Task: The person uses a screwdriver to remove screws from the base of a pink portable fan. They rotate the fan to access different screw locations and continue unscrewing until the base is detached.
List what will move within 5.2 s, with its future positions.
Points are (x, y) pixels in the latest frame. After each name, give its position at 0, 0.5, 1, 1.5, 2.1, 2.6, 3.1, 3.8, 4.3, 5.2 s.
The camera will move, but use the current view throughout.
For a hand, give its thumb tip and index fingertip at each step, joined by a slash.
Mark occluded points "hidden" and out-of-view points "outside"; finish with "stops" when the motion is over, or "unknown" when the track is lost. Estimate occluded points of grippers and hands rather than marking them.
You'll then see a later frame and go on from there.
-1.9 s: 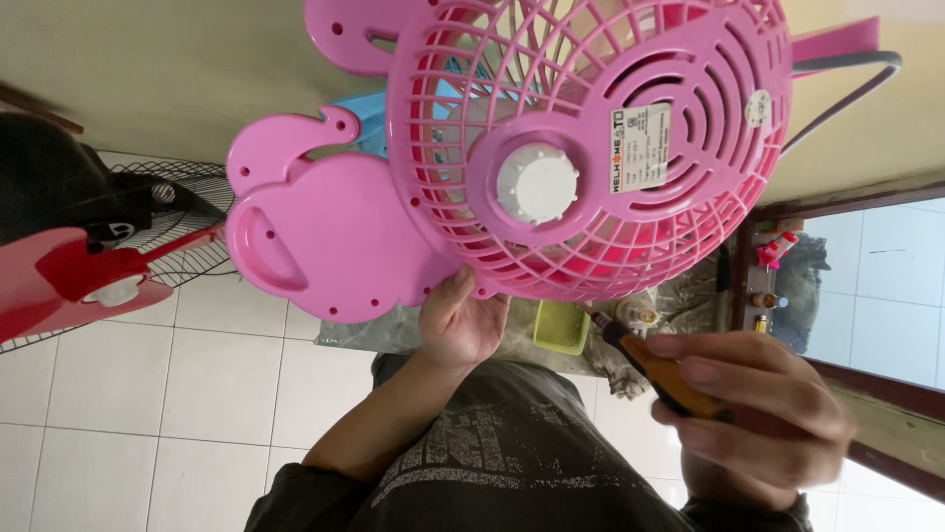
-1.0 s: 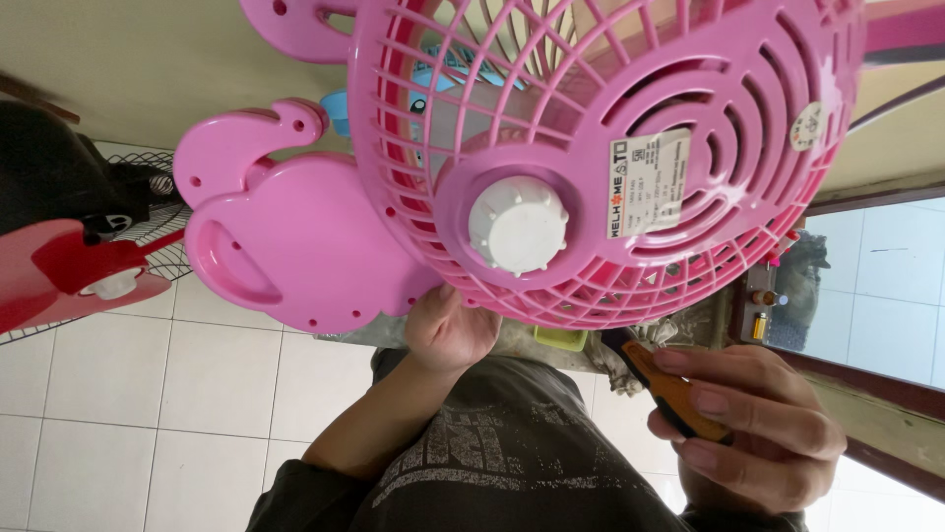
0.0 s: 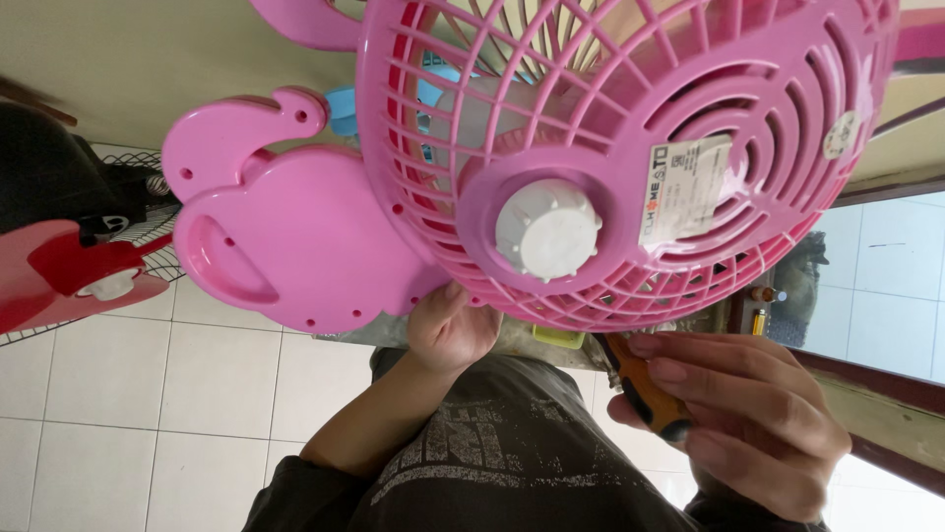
pink portable fan: (554, 166) (527, 123) (543, 125) (534, 130) (534, 137) (546, 139) (546, 141) (547, 148) (548, 144) (485, 155)
orange and black screwdriver: (638, 381) (634, 316) (638, 321) (629, 317) (643, 319) (654, 334) (661, 335) (684, 361) (727, 358) (753, 347)
left hand: (462, 285)/(484, 263) (462, 246)/(482, 208) (472, 248)/(491, 222) (472, 258)/(483, 223) (471, 253)/(479, 255) (472, 262)/(492, 228) (474, 265)/(495, 223) (464, 266)/(484, 225) (463, 259)/(488, 214) (427, 260)/(441, 222)
right hand: (609, 417)/(676, 420) (619, 348)/(680, 342) (640, 354)/(677, 338) (646, 354)/(670, 345) (660, 356)/(687, 344) (659, 387)/(685, 376) (660, 401)/(695, 389) (734, 417)/(760, 400) (817, 411)/(852, 399) (852, 383)/(874, 366)

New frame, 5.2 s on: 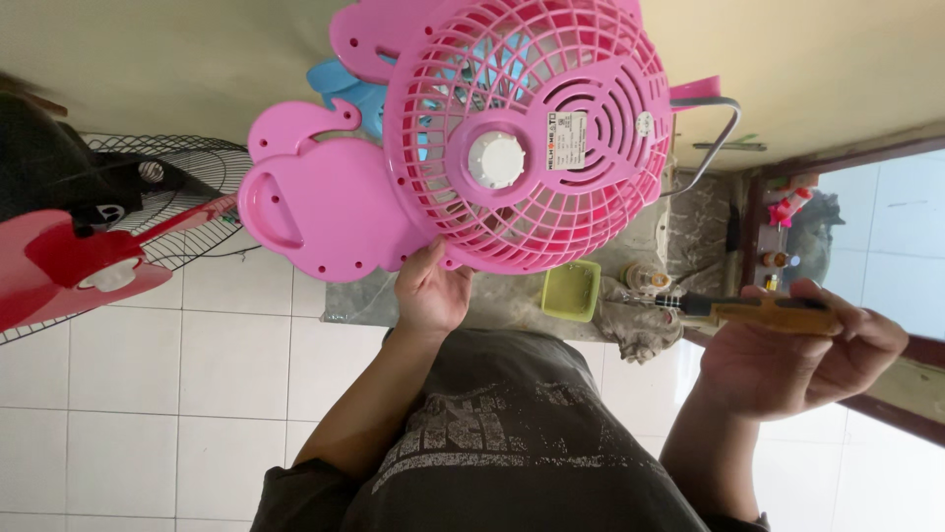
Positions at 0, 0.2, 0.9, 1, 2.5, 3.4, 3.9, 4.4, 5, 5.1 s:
pink portable fan: (487, 145) (475, 165) (478, 209) (488, 209) (535, 221) (535, 221) (535, 221) (535, 221) (552, 215) (555, 215)
orange and black screwdriver: (738, 310) (717, 305) (620, 299) (619, 300) (627, 306) (630, 305) (636, 304) (628, 277) (586, 279) (602, 274)
left hand: (435, 243)/(446, 208) (439, 249)/(450, 217) (476, 265)/(480, 256) (484, 264)/(487, 258) (586, 328)/(599, 300) (592, 305)/(587, 298) (582, 314)/(589, 285) (543, 271)/(516, 235) (560, 223)/(552, 169) (563, 224)/(555, 170)
right hand: (829, 337)/(850, 321) (783, 329)/(801, 315) (645, 308)/(652, 298) (645, 309)/(651, 299) (649, 316)/(657, 310) (646, 314)/(658, 309) (655, 313)/(669, 305) (667, 270)/(653, 255) (598, 245)/(597, 230) (605, 240)/(613, 222)

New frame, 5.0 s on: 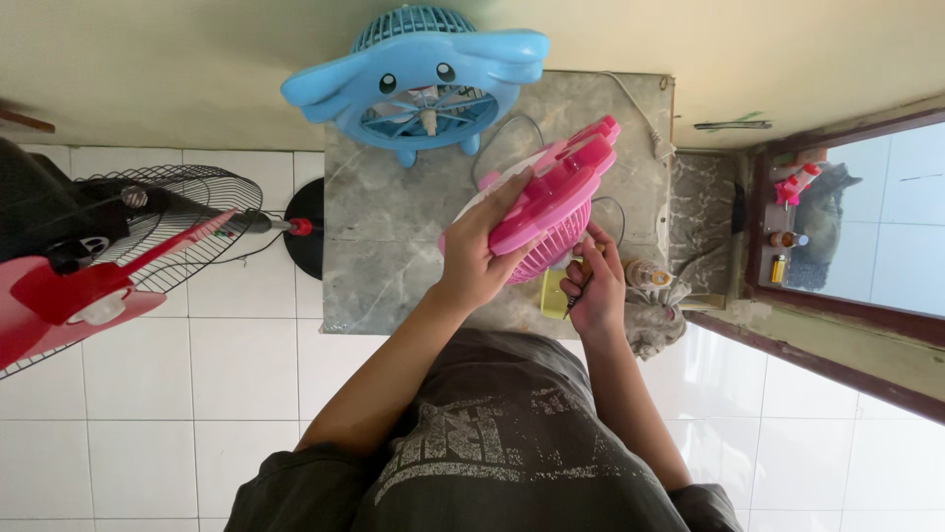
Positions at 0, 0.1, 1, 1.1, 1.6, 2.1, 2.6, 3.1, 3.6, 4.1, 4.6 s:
pink portable fan: (539, 207) (542, 207) (541, 219) (544, 212) (491, 194) (482, 189) (508, 167) (508, 160) (501, 162) (485, 169) (458, 173)
orange and black screwdriver: (577, 281) (594, 277) (613, 201) (605, 188) (591, 165) (622, 200) (669, 167) (711, 154) (709, 163) (701, 175) (683, 182)
left hand: (540, 230)/(526, 168) (543, 232)/(529, 170) (539, 236)/(530, 179) (534, 229)/(523, 175) (450, 199)/(445, 179) (352, 188)/(360, 159) (390, 194)/(382, 159) (365, 203)/(368, 167) (349, 197)/(359, 160) (335, 193)/(345, 163) (298, 185)/(324, 138)
right hand: (590, 242)/(588, 224) (597, 238)/(606, 216) (579, 197)/(574, 180) (566, 186)/(567, 168) (533, 166)/(547, 105) (613, 191)/(589, 179) (638, 167)/(623, 146) (677, 122)/(650, 128) (687, 136)/(657, 119) (664, 156)/(643, 130) (643, 168)/(630, 137)

